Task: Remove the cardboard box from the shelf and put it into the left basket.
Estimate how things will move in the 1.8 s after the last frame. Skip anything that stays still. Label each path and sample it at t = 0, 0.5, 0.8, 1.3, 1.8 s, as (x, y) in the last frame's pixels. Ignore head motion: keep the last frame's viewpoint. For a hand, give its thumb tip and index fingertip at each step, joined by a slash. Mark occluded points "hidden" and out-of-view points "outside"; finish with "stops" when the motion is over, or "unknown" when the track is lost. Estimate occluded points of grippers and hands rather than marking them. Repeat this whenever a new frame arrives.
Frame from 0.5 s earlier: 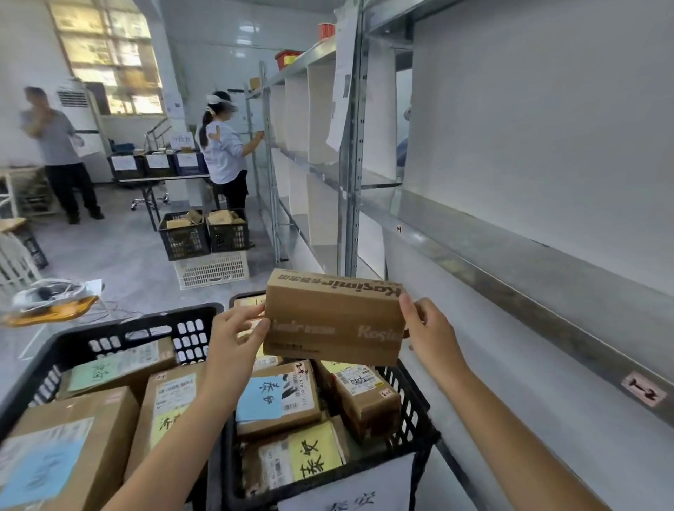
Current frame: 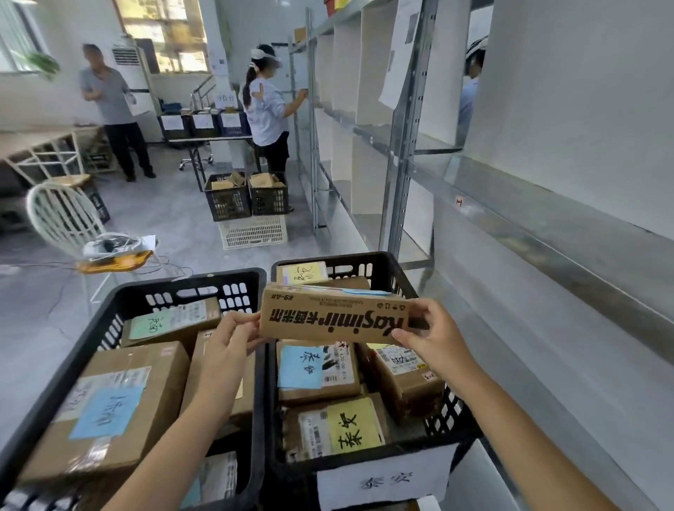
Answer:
brown Kasimir cardboard box with blue note: (334, 313) (311, 339) (288, 321) (206, 325) (204, 364)
left hand: (249, 323)/(259, 331) (249, 346)/(241, 361) (224, 321)/(216, 334) (154, 274)/(163, 285) (198, 302)/(198, 313)
right hand: (392, 333)/(402, 309) (370, 357)/(376, 333) (357, 290)/(361, 296) (223, 317)/(234, 329) (201, 350)/(242, 321)

